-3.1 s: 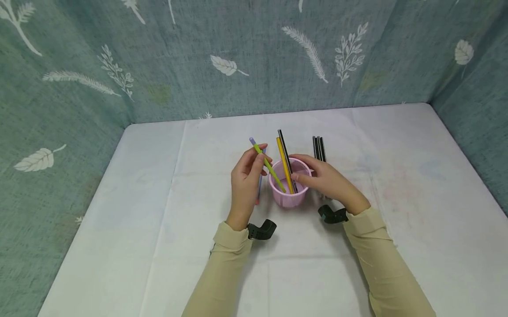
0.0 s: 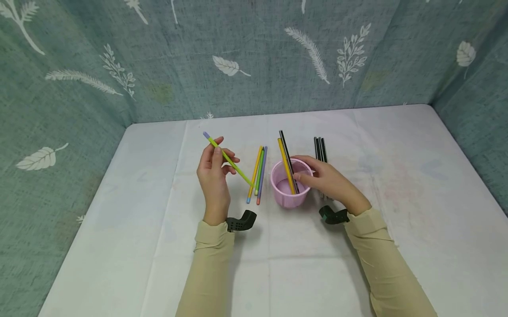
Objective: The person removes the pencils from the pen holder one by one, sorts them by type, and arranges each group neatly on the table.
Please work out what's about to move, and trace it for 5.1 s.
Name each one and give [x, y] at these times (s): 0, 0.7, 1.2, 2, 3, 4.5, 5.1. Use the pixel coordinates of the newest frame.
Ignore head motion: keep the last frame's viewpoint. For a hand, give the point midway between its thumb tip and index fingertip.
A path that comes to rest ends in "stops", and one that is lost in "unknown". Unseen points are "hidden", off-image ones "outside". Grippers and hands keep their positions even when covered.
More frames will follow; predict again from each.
lime green pencil with purple end: [228, 158] [232, 158] [241, 152] [246, 159] [250, 161] stops
left hand: [213, 143] [225, 151] [237, 159] [237, 161] [242, 164] stops

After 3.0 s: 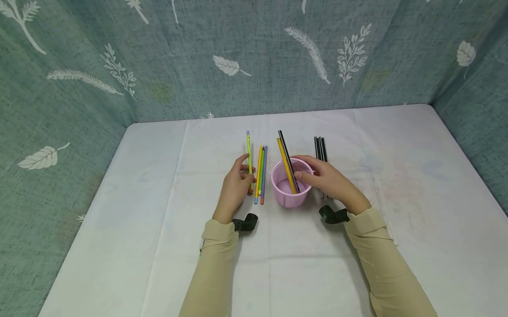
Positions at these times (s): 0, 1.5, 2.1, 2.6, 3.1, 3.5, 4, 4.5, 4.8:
left hand: [242, 163] [243, 164] [243, 164] [246, 167] [248, 171] [247, 172] [249, 164] [264, 160] [275, 168]

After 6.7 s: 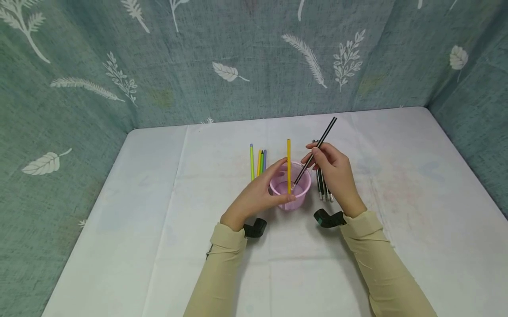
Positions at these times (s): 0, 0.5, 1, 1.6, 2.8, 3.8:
black and white striped pencil: [314, 153] [329, 148] [343, 144] [354, 143] [335, 160] [330, 164]
yellow pencil with blue eraser: [289, 168] [289, 168] [289, 168] [291, 167] [270, 164] [243, 158]
left hand: [281, 177] [281, 175] [284, 177] [283, 173] [265, 159] [232, 153]
right hand: [300, 149] [316, 141] [331, 137] [341, 134] [320, 151] [321, 156]

